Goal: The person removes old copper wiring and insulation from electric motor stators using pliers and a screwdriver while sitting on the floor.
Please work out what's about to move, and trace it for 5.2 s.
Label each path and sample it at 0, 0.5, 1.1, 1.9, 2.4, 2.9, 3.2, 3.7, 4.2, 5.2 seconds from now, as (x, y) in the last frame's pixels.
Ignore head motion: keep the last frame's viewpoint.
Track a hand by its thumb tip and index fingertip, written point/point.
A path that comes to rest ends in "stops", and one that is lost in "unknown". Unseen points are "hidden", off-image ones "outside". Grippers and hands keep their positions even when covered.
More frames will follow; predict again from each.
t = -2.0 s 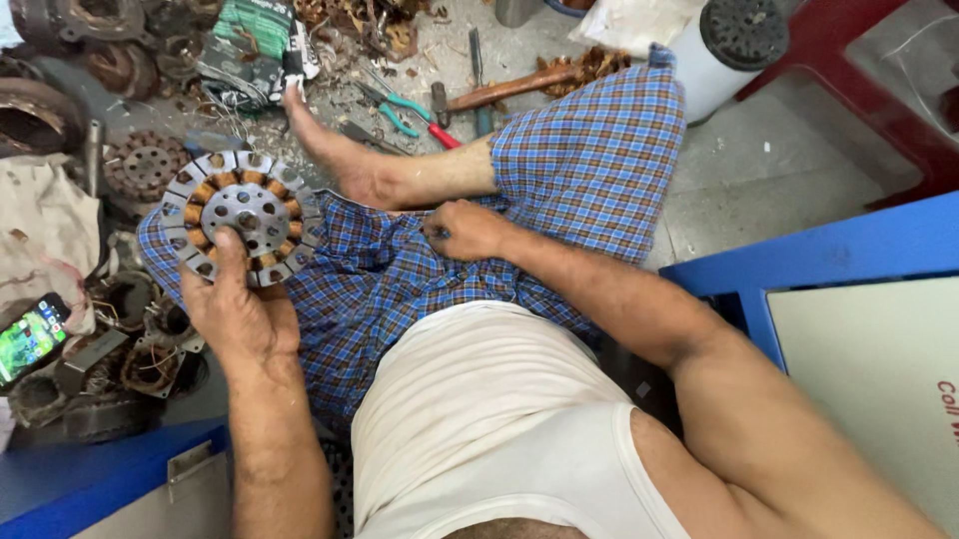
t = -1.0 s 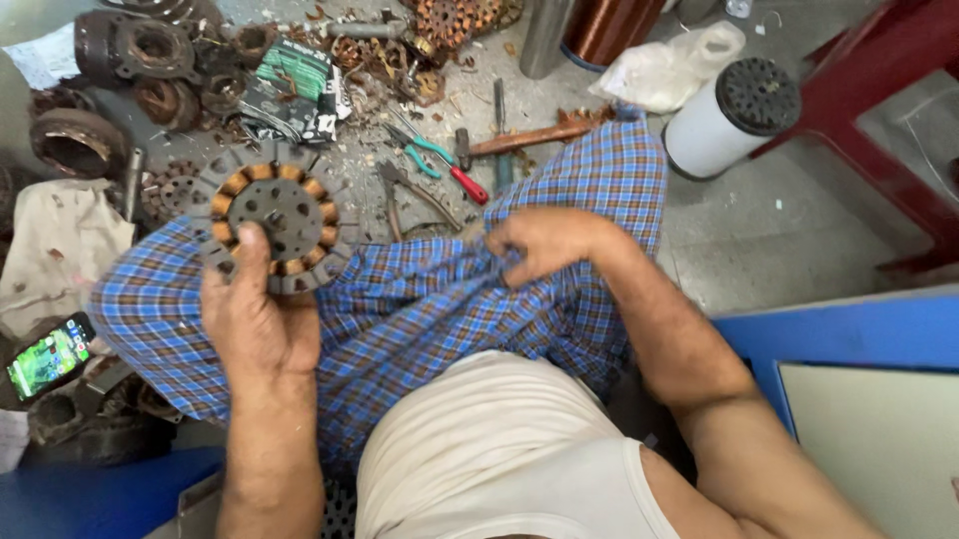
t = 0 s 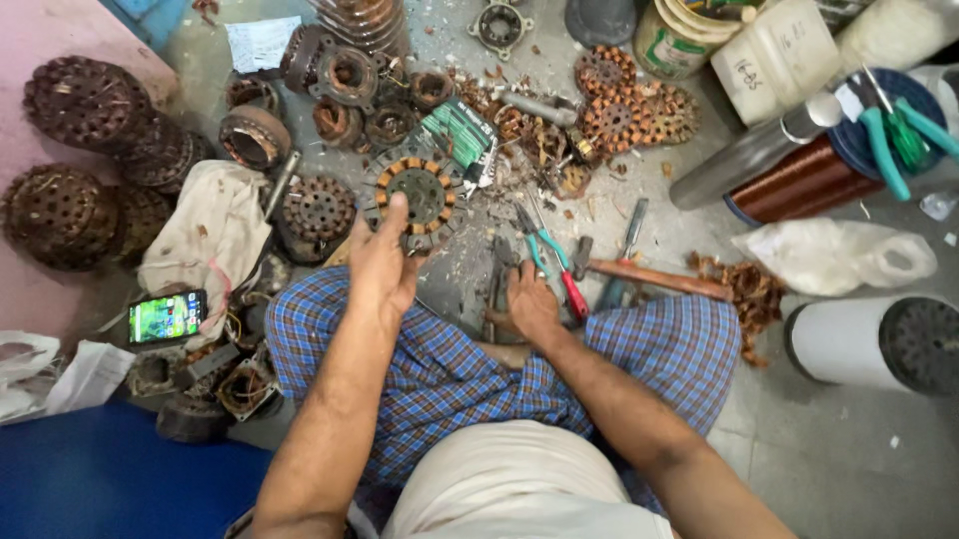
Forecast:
round stator with copper coils: (415, 198) (436, 187) (441, 209) (448, 213) (451, 215) (454, 213) (450, 214) (450, 215) stops
rusty metal pliers: (501, 280) (498, 267) (506, 262) (487, 259) (485, 249) (484, 252) (480, 251) (480, 247) (496, 252) (484, 256)
left hand: (399, 200)/(384, 191) (418, 177)/(393, 190) (413, 203)/(411, 195) (451, 228)/(442, 205) (451, 236)/(454, 205) (449, 235)/(456, 205) (445, 233)/(453, 205) (444, 230)/(437, 205) (454, 231)/(449, 211) (454, 232)/(457, 208)
right hand: (488, 318)/(512, 275) (501, 303)/(510, 282) (493, 302)/(499, 293) (487, 288)/(486, 269) (485, 281)/(483, 263) (485, 273)/(498, 259) (468, 285)/(494, 271) (477, 274)/(501, 266) (496, 270)/(511, 286) (479, 277)/(499, 274)

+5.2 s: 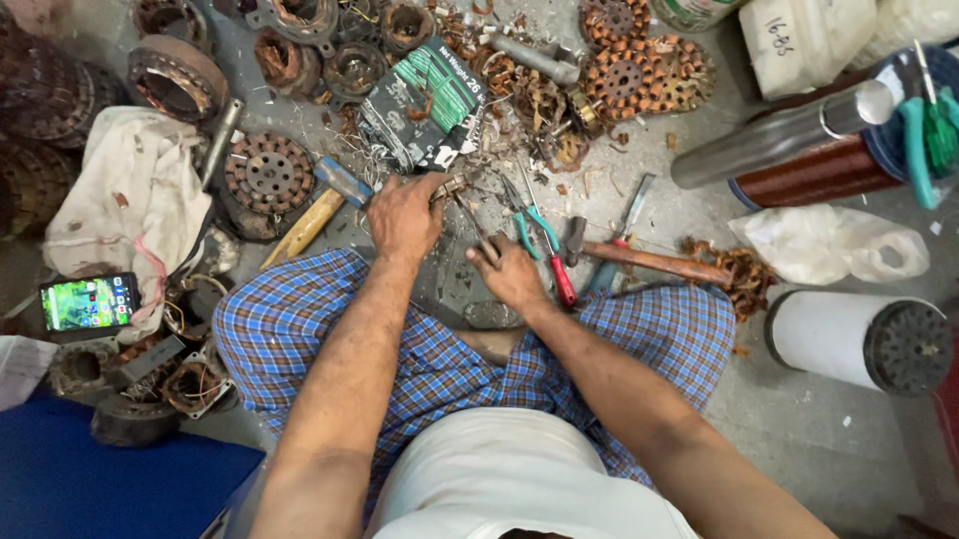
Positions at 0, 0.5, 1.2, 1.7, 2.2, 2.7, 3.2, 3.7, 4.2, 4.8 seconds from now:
round stator with copper coils: (439, 190) (444, 180) (449, 189) (450, 193) (451, 189) (452, 190) (468, 205) (475, 218) (473, 216) (457, 182)
rusty metal pliers: (478, 232) (484, 223) (483, 226) (484, 234) (488, 225) (493, 229) (507, 260) (525, 228) (520, 226) (504, 238)
left hand: (442, 201)/(445, 174) (441, 201)/(439, 174) (451, 206)/(447, 179) (451, 208)/(452, 179) (449, 204)/(445, 177) (451, 205)/(450, 179) (464, 219)/(466, 192) (489, 245)/(449, 157) (490, 245)/(438, 139) (465, 182)/(453, 167)
right hand: (468, 250)/(488, 244) (480, 241)/(501, 243) (487, 251)/(500, 253) (470, 256)/(492, 253) (483, 242)/(510, 237) (494, 250)/(506, 260) (512, 287)/(499, 279) (527, 231)/(536, 218) (531, 229)/(531, 222) (506, 270)/(498, 249)

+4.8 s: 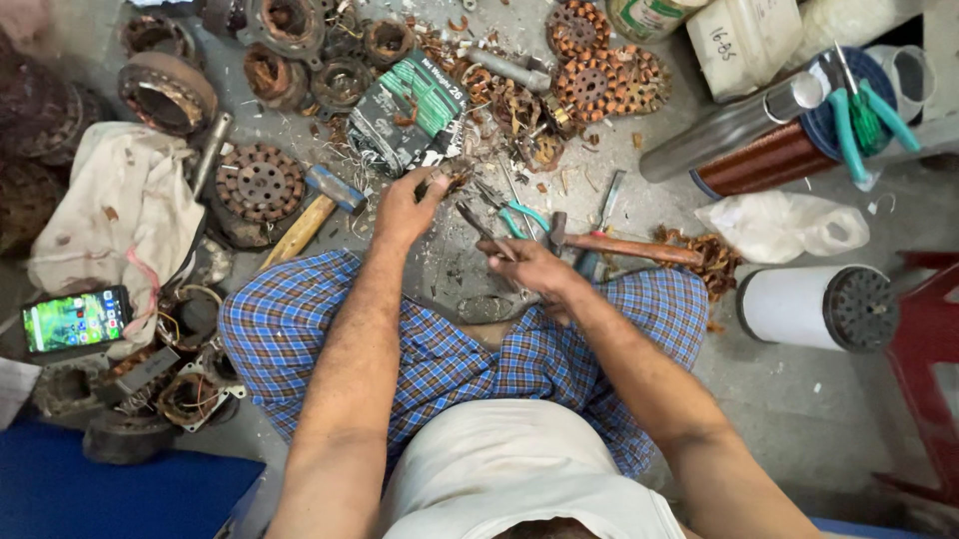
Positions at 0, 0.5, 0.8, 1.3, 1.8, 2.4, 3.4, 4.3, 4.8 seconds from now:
rusty metal pliers: (485, 234) (480, 222) (475, 220) (470, 222) (472, 221) (479, 223) (476, 228) (476, 232) (479, 225)
left hand: (447, 181)/(434, 168) (451, 189)/(442, 173) (447, 188)/(444, 172) (433, 210)/(440, 172) (429, 202)/(432, 172) (440, 205)/(440, 174) (440, 208)/(437, 182) (444, 210)/(445, 186) (444, 210)/(446, 182)
right hand: (489, 263)/(479, 245) (477, 249)/(472, 237) (475, 243)/(485, 224) (454, 251)/(479, 243) (469, 238)/(484, 249) (481, 244)/(486, 252) (470, 247)/(493, 239) (474, 249)/(487, 255) (467, 252)/(488, 247)

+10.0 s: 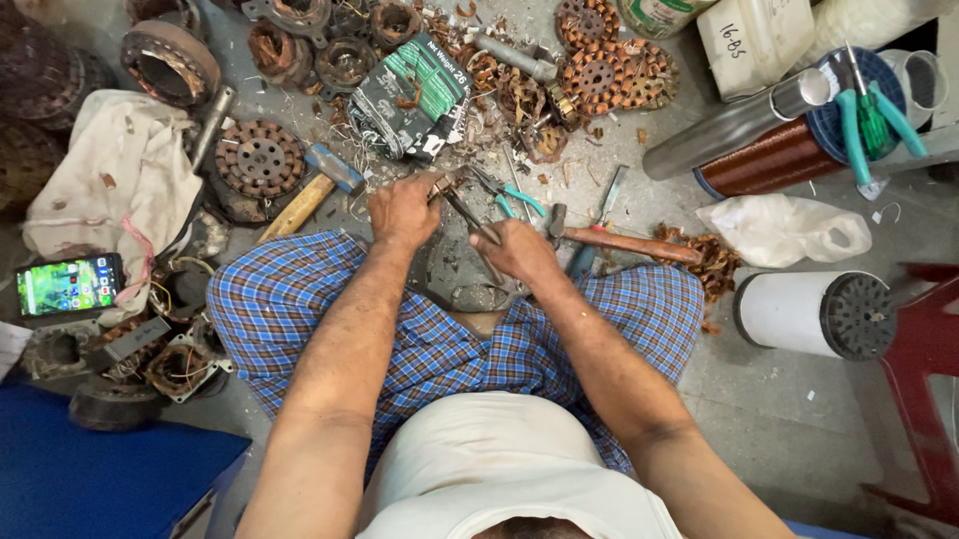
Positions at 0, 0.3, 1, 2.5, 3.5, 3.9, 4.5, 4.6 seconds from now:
round stator with copper coils: (437, 189) (439, 192) (442, 200) (441, 185) (441, 187) (436, 185) (459, 208) (459, 207)
rusty metal pliers: (474, 220) (469, 223) (461, 235) (477, 223) (478, 225) (479, 218) (550, 208) (532, 171)
left hand: (440, 203)/(435, 176) (440, 208)/(441, 180) (430, 216)/(435, 186) (443, 204)/(436, 180) (433, 208)/(432, 186) (437, 203)/(430, 178) (459, 238)/(450, 198) (461, 240)/(450, 198)
right hand: (471, 242)/(483, 248) (462, 234)/(475, 233) (447, 253)/(475, 240) (481, 255)/(482, 248) (464, 250)/(488, 240) (475, 234)/(499, 231) (526, 223)/(541, 221) (521, 215)/(537, 210)

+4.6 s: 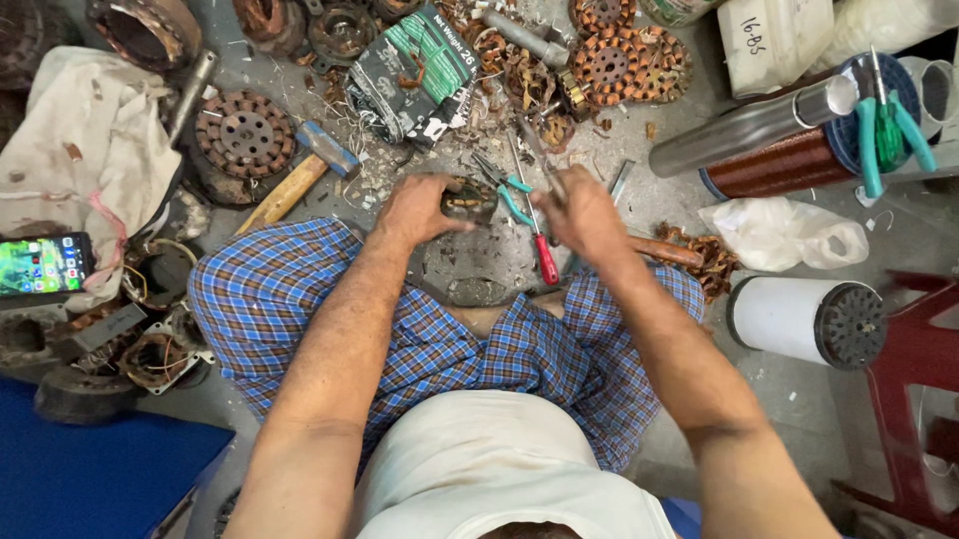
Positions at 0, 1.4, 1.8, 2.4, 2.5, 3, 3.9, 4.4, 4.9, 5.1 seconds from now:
round stator with copper coils: (466, 201) (456, 166) (458, 169) (458, 175) (453, 168) (454, 171) (450, 183) (453, 172) (449, 163) (444, 157)
rusty metal pliers: (545, 168) (485, 207) (480, 213) (481, 210) (484, 208) (494, 211) (475, 223) (480, 214) (470, 235) (475, 240)
left hand: (467, 236)/(458, 191) (457, 166)/(447, 155) (453, 164)/(442, 155) (459, 189)/(452, 153) (452, 191)/(448, 156) (447, 194)/(447, 161) (444, 199)/(447, 171) (450, 196)/(450, 165) (445, 182)/(436, 155) (449, 164)/(428, 143)
right hand: (532, 214)/(547, 209) (483, 233)/(488, 225) (467, 233)/(486, 232) (468, 231)/(490, 222) (475, 226)/(497, 219) (485, 230)/(498, 246) (462, 244)/(488, 234) (475, 231)/(498, 232) (475, 260)/(489, 268) (485, 261)/(498, 257)

